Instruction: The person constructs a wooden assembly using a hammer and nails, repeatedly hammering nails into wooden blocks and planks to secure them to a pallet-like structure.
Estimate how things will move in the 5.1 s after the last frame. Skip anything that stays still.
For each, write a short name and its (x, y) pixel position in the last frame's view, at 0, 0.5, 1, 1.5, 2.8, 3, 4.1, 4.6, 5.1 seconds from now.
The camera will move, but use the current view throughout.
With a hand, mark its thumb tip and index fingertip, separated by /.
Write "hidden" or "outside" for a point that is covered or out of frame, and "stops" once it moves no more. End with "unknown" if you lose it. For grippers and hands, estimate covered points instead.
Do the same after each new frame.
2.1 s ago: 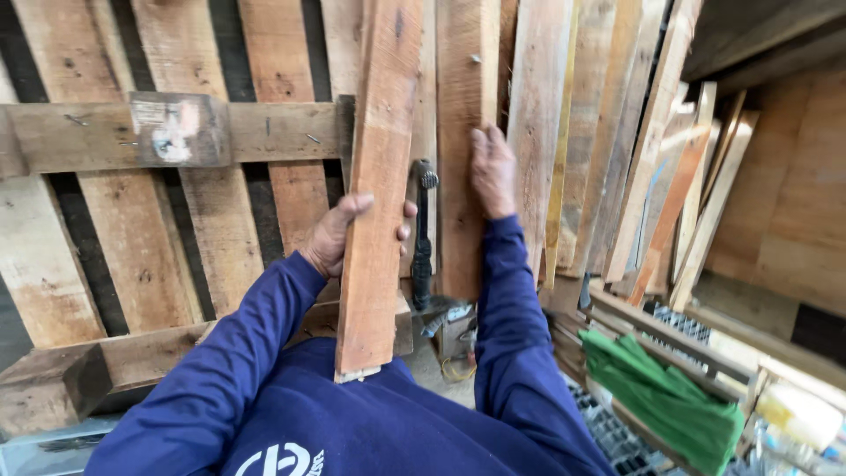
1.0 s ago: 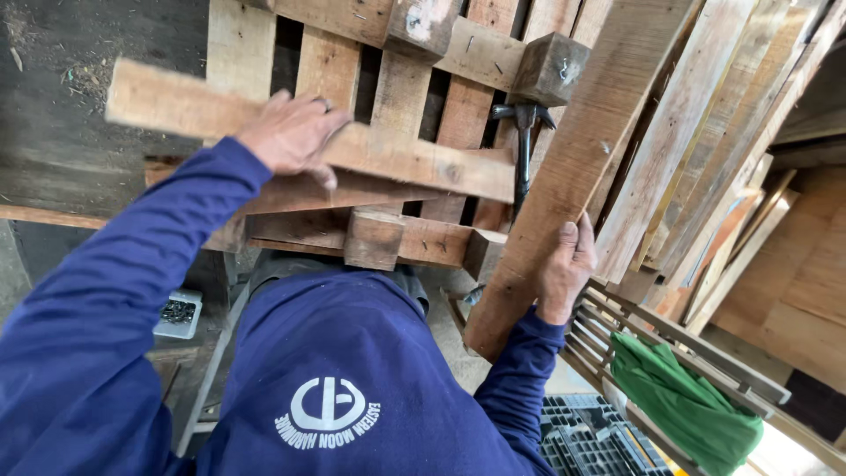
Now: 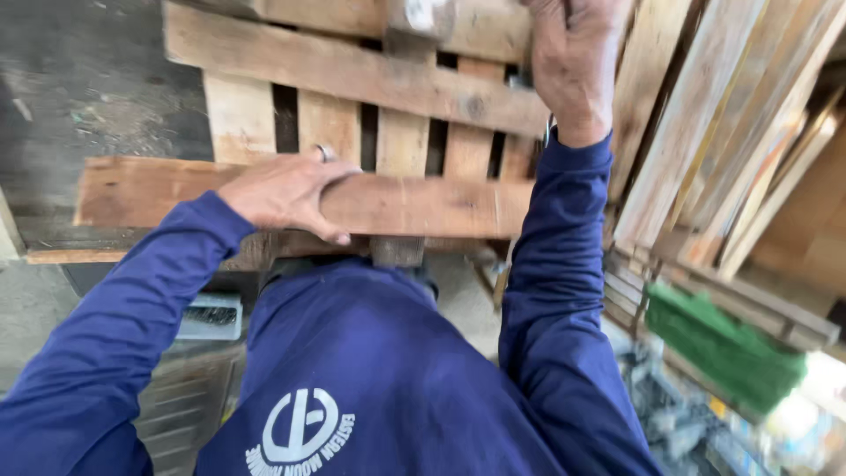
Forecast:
reddish-brown wooden plank: (324, 202) (404, 242) (391, 243) (410, 248) (328, 264) (338, 259) (337, 243) (336, 245) (334, 282)
left hand: (344, 243)/(354, 166) (415, 283)/(434, 226) (483, 294)/(508, 230) (518, 276)/(551, 224) (192, 314)/(135, 281) (202, 297)/(160, 264) (202, 274)/(190, 265) (204, 271)/(195, 263) (165, 295)/(157, 282)
right hand: (551, 32)/(540, 43) (562, 270)/(578, 261) (556, 276)/(568, 261) (557, 267)/(562, 252) (354, 300)/(350, 270) (270, 301)/(240, 253) (255, 284)/(214, 236) (257, 284)/(224, 235) (229, 304)/(199, 262)

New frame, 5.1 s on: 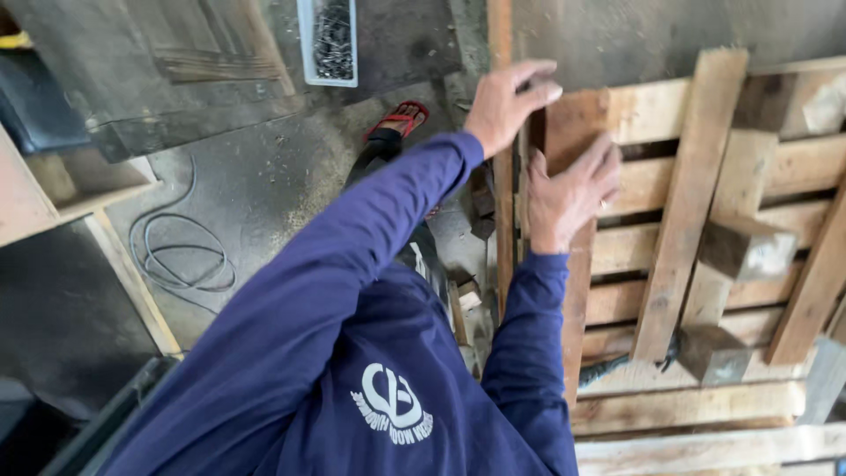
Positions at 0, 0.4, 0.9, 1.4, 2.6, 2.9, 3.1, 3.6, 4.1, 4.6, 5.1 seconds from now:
reddish-brown wooden plank: (571, 245) (491, 222) stops
handful of nails: hidden hidden hidden (222, 91) (252, 119) (247, 112) (245, 112) (230, 95) (234, 86) (230, 106) (229, 110)
left hand: (546, 95)/(542, 74) (270, 82)/(277, 78) (195, 99)/(187, 95) (211, 108)/(208, 103) (243, 96)/(258, 106) (231, 88)/(254, 106) (225, 88)/(249, 109) (224, 81)/(245, 96) (230, 76)/(243, 90) (216, 83)/(236, 99) (223, 89)/(233, 95)
right hand: (533, 155)/(609, 131) (238, 95)/(238, 82) (198, 73)/(217, 52) (221, 89)/(224, 83) (266, 83)/(277, 89) (257, 69)/(263, 76) (259, 67)/(264, 72) (226, 83)/(229, 86) (241, 65)/(244, 65) (245, 77)/(249, 72) (237, 53)/(239, 63)

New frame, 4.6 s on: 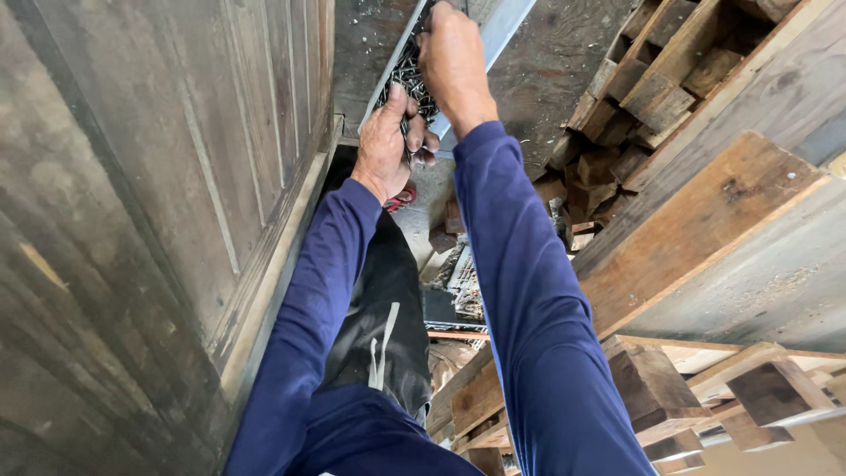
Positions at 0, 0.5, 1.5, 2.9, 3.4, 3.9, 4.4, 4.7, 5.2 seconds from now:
claw hammer with black handle: hidden hidden hidden (678, 366) (678, 366) (678, 366) (690, 366) (686, 379) (615, 409)
handful of nails: (408, 136) (402, 135) (759, 418) (716, 437) (678, 450) (658, 421) (669, 426) (663, 423) (674, 426)
left hand: (393, 85)/(414, 111) (399, 89)/(411, 100) (788, 450)/(761, 436) (791, 443)/(756, 447) (696, 449)/(679, 454) (656, 425)/(656, 421) (672, 428)/(668, 425) (657, 422)/(666, 423) (668, 428)/(670, 421)
right hand: (427, 32)/(436, 21) (460, 88)/(454, 97) (773, 416)/(797, 383) (696, 460)/(695, 451) (643, 461)/(653, 458) (646, 421)/(645, 419) (673, 379)/(670, 375) (675, 393)/(672, 385) (610, 416)/(611, 417)

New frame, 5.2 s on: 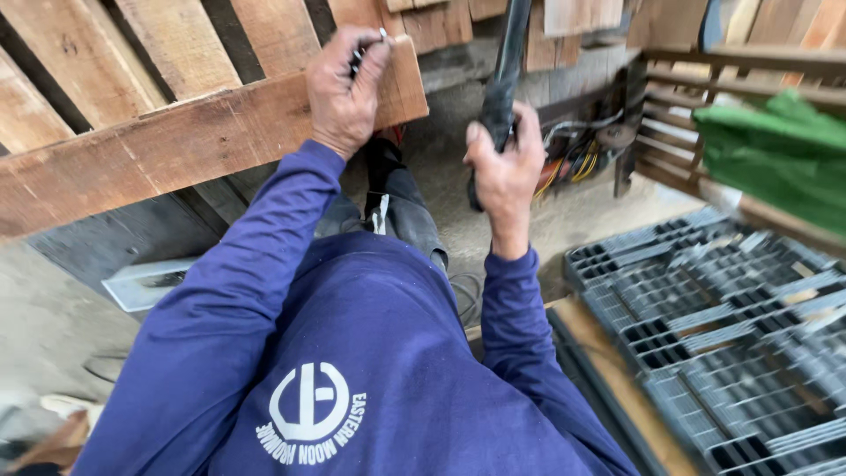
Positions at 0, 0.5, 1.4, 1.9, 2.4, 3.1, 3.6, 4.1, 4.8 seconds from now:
claw hammer with black handle: (506, 73) (427, 212) (409, 193) (611, 426) (548, 329) (427, 202) (409, 177) (453, 158) (462, 151)
handful of nails: (360, 57) (358, 69) (355, 83) (316, 56) (308, 52) (299, 48) (336, 94) (363, 110) (349, 112)
left hand: (384, 47)/(378, 44) (390, 65)/(381, 65) (368, 80)/(378, 63) (334, 39)/(339, 30) (324, 43)/(322, 17) (324, 33)/(327, 26) (321, 42)/(331, 45) (354, 66)/(356, 72) (321, 54)/(350, 67)
right hand: (472, 128)/(489, 109) (384, 256)/(395, 248) (375, 237)/(383, 237) (436, 308)/(436, 294) (448, 312)/(443, 303) (378, 237)/(386, 240) (394, 219)/(401, 228) (439, 202)/(441, 209) (450, 195)/(452, 203)

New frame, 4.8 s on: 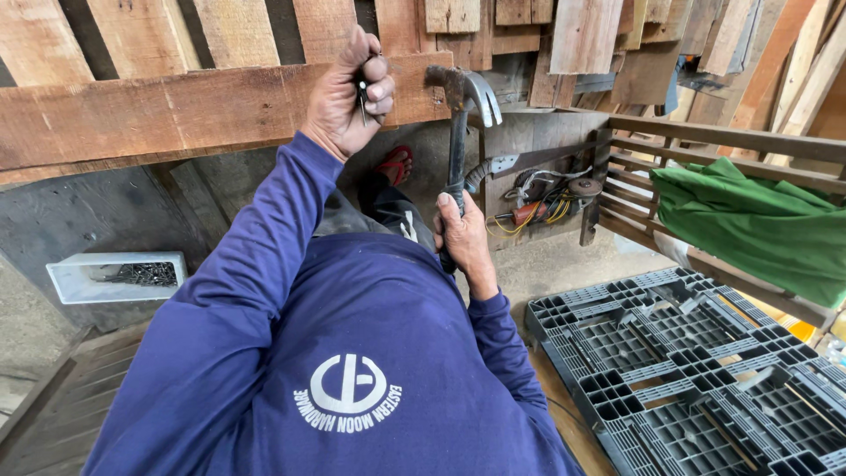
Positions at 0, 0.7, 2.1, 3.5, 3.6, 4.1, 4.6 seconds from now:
claw hammer with black handle: (456, 159) (444, 169) (658, 283) (456, 153) (460, 171) (262, 157) (121, 162)
handful of nails: (362, 93) (365, 54) (337, 23) (326, 27) (323, 24) (142, 201) (4, 243)
left hand: (347, 33)/(370, 52) (398, 46)/(398, 61) (347, 1)/(350, 5) outside/(340, 13) outside/(320, 15) (107, 173)/(102, 147) outside
right hand: (441, 195)/(441, 206) (428, 209)/(433, 217) (532, 265)/(520, 222) (443, 209)/(442, 212) (426, 225)/(425, 216) (288, 220)/(302, 223) (163, 206)/(192, 198)

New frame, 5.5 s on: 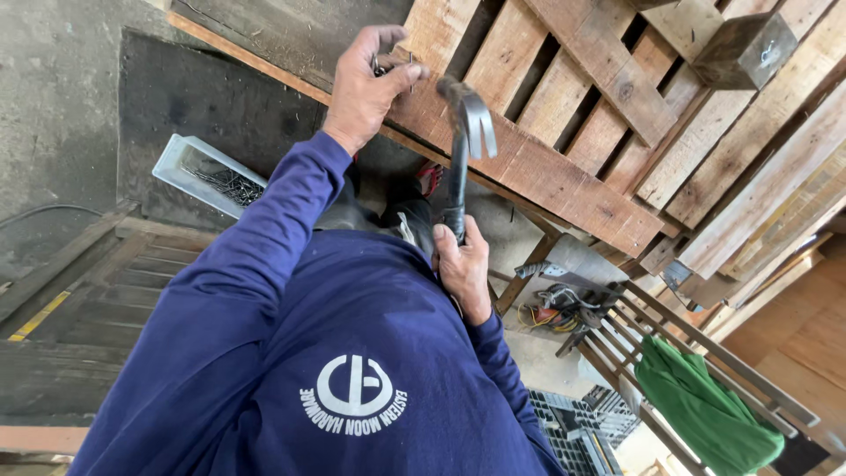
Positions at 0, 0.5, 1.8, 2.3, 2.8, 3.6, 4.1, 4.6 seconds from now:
claw hammer with black handle: (459, 178) (466, 165) (478, 172) (535, 143) (545, 118) (460, 143) (450, 152) (430, 152)
left hand: (414, 66)/(411, 51) (415, 63)/(414, 50) (394, 23)/(388, 33) unknown
right hand: (438, 226)/(441, 231) (448, 211)/(446, 215) (474, 209)/(467, 223) (550, 166)/(523, 190) (539, 177)/(513, 182) (473, 177)/(464, 188) (466, 184)/(468, 182) (447, 189)/(453, 187)

